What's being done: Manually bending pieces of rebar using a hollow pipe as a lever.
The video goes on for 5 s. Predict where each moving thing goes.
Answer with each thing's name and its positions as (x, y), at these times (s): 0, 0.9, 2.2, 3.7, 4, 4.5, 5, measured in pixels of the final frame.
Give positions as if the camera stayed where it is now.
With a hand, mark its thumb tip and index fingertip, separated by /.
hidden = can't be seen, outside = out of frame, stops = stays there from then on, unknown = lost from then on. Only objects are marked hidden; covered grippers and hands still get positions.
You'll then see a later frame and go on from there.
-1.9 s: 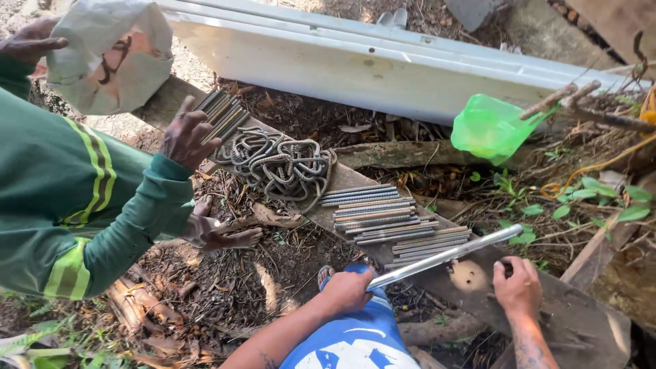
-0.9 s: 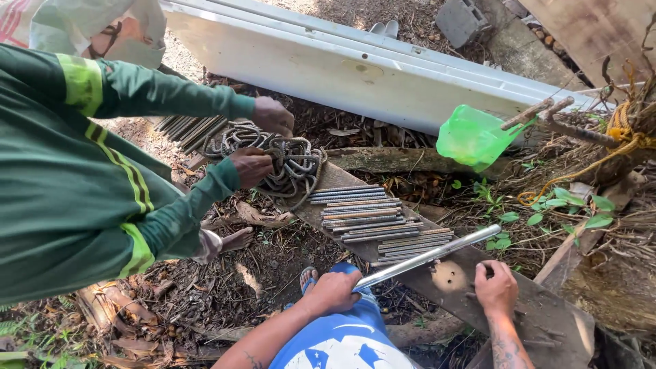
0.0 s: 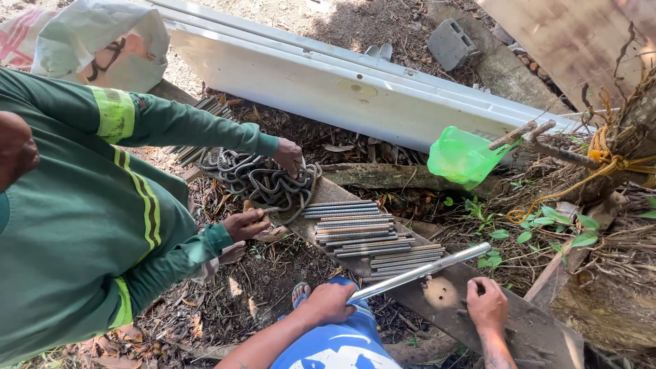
hollow steel pipe: (417, 274) (419, 271) (422, 276) (418, 279) (400, 275) (403, 268) (405, 270)
right hand: (472, 281)/(473, 282) (474, 278)/(475, 279) (476, 283)/(477, 285) (482, 280)/(483, 280) (487, 284)/(487, 285) (482, 286)/(480, 289) (485, 289)/(486, 291)

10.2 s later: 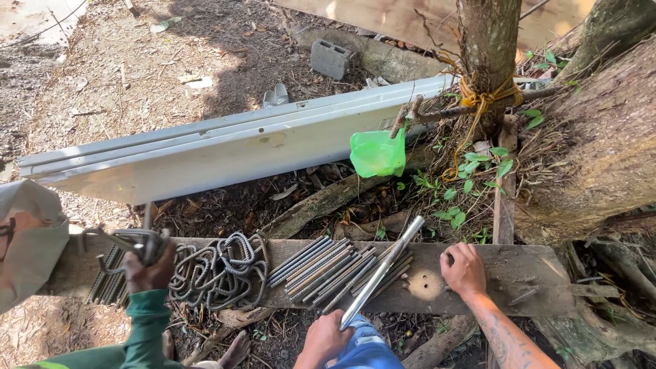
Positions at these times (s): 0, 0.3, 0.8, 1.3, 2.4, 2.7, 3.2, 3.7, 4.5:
hollow steel pipe: (380, 274) (380, 273) (382, 272) (381, 269) (325, 322) (325, 330) (297, 297) (280, 307) (301, 299)
short straight rebar piece: hidden hidden hidden hidden hidden hidden hidden (364, 266) (487, 275)
left hand: (353, 331)/(344, 327) (353, 330)/(342, 328) (354, 328)/(344, 328) (353, 327)/(345, 324) (327, 338)/(320, 339) (327, 347)/(313, 351) (308, 325)/(296, 331) (293, 345)/(284, 357) (299, 336)/(290, 341)
right hand: (444, 254)/(448, 256) (444, 253)/(447, 257) (445, 253)/(448, 256) (445, 251)/(448, 253) (440, 249)/(444, 250) (432, 249)/(436, 242) (387, 255)/(387, 240) (371, 253)/(370, 258) (520, 283)/(519, 273)

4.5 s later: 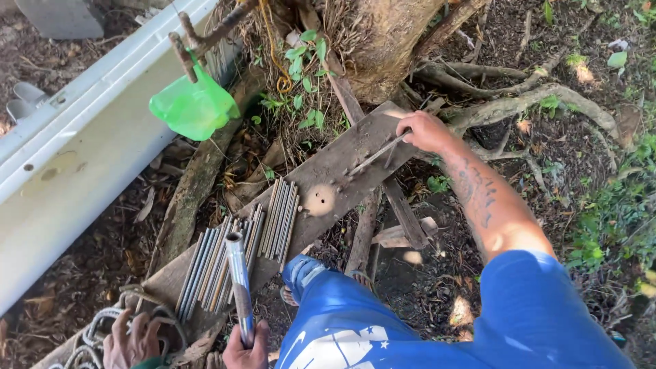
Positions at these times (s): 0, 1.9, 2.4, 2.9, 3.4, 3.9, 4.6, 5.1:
hollow steel pipe: (241, 292) (428, 171) (455, 166) (457, 173) (451, 177) (465, 136) (458, 104) (451, 98)
short straight rebar piece: (378, 154) hidden hidden (345, 134) (366, 133) (372, 137) (375, 139) (377, 140)
right hand: (403, 144)/(399, 136) (442, 187)/(437, 188) (467, 181)/(465, 184) (469, 186)/(468, 186) (452, 187)/(454, 187) (461, 143)/(465, 140) (459, 111)/(462, 102) (454, 105)/(459, 96)

